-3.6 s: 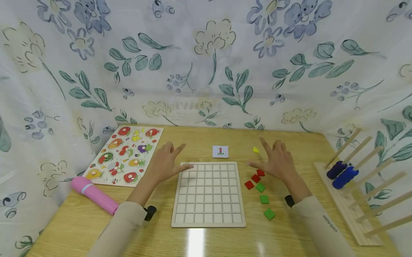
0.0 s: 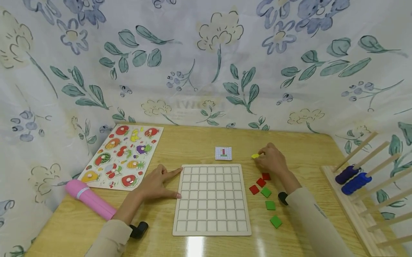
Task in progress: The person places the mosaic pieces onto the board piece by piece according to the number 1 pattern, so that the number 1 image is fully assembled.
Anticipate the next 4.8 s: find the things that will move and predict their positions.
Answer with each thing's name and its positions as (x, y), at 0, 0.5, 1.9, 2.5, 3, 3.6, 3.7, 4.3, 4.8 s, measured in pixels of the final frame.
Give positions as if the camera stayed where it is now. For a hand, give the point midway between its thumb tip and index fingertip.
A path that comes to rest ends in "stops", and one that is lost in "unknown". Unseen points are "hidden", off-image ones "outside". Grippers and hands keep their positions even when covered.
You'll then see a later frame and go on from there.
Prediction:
yellow triangular mosaic tile: (255, 156) (240, 163) (211, 175) (205, 176) stops
right hand: (253, 157) (238, 166) (208, 176) (202, 177) (200, 178) (199, 179) (199, 179) (216, 168) (246, 170)

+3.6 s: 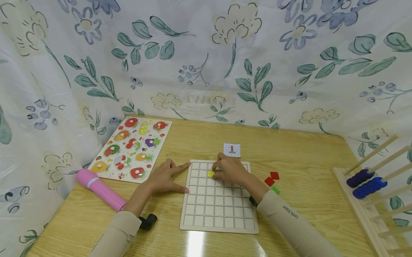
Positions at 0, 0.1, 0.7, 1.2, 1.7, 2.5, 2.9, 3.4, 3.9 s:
red square mosaic tile: (274, 175) (274, 175) (274, 175) (274, 175) (274, 175) (275, 176) (275, 174) (268, 170) (256, 170)
right hand: (207, 176) (207, 175) (226, 165) (256, 168) (271, 173) (273, 176) (273, 176) (266, 173) (253, 172)

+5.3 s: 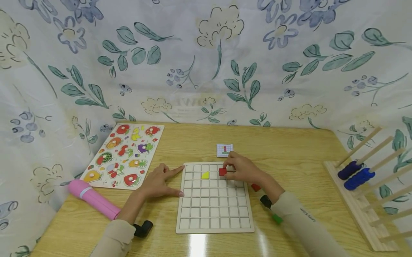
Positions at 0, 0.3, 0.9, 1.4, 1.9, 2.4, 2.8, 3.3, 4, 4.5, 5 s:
red square mosaic tile: (223, 171) (219, 173) (214, 175) stops
red square mosaic tile: (256, 187) (256, 187) (256, 187) (256, 187) (256, 187) (256, 187) (256, 187) (256, 187) (257, 187) (256, 183) (248, 181)
right hand: (219, 174) (216, 175) (211, 176) (209, 177) (216, 172) (234, 174) (246, 179) (253, 187) (254, 189) (254, 185) (246, 183)

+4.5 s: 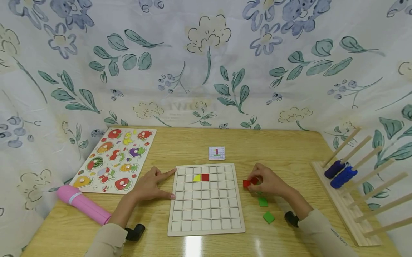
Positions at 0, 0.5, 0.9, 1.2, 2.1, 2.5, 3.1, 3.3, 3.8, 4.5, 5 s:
red square mosaic tile: (247, 183) (239, 182) (231, 182) (224, 182) (211, 184) (206, 184) stops
right hand: (244, 186) (236, 184) (228, 185) (221, 184) (208, 186) (203, 186) (202, 187) (203, 184) (226, 177) (243, 178) (247, 181)

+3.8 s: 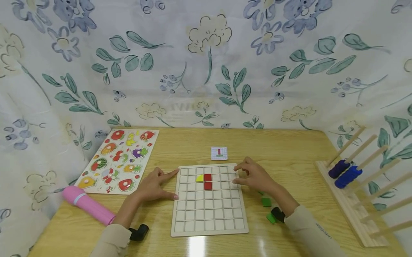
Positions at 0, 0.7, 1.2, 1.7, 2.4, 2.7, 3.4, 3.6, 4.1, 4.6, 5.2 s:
red square mosaic tile: (256, 180) (256, 180) (257, 179) (256, 179) (248, 175) (240, 177) (221, 184) (218, 186) (211, 190) (208, 193) (208, 194)
right hand: (229, 177) (246, 178) (250, 181) (252, 181) (244, 178) (236, 180) (217, 187) (214, 189) (206, 194) stops

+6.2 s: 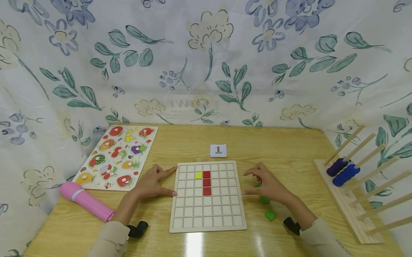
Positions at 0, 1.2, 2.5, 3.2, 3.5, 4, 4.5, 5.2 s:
green square mosaic tile: (259, 186) (261, 188) (254, 185) (237, 189) (231, 191) (217, 194) (209, 197) (202, 198)
right hand: (238, 184) (255, 190) (248, 188) (232, 193) (226, 195) (214, 197) (205, 200) (198, 201)

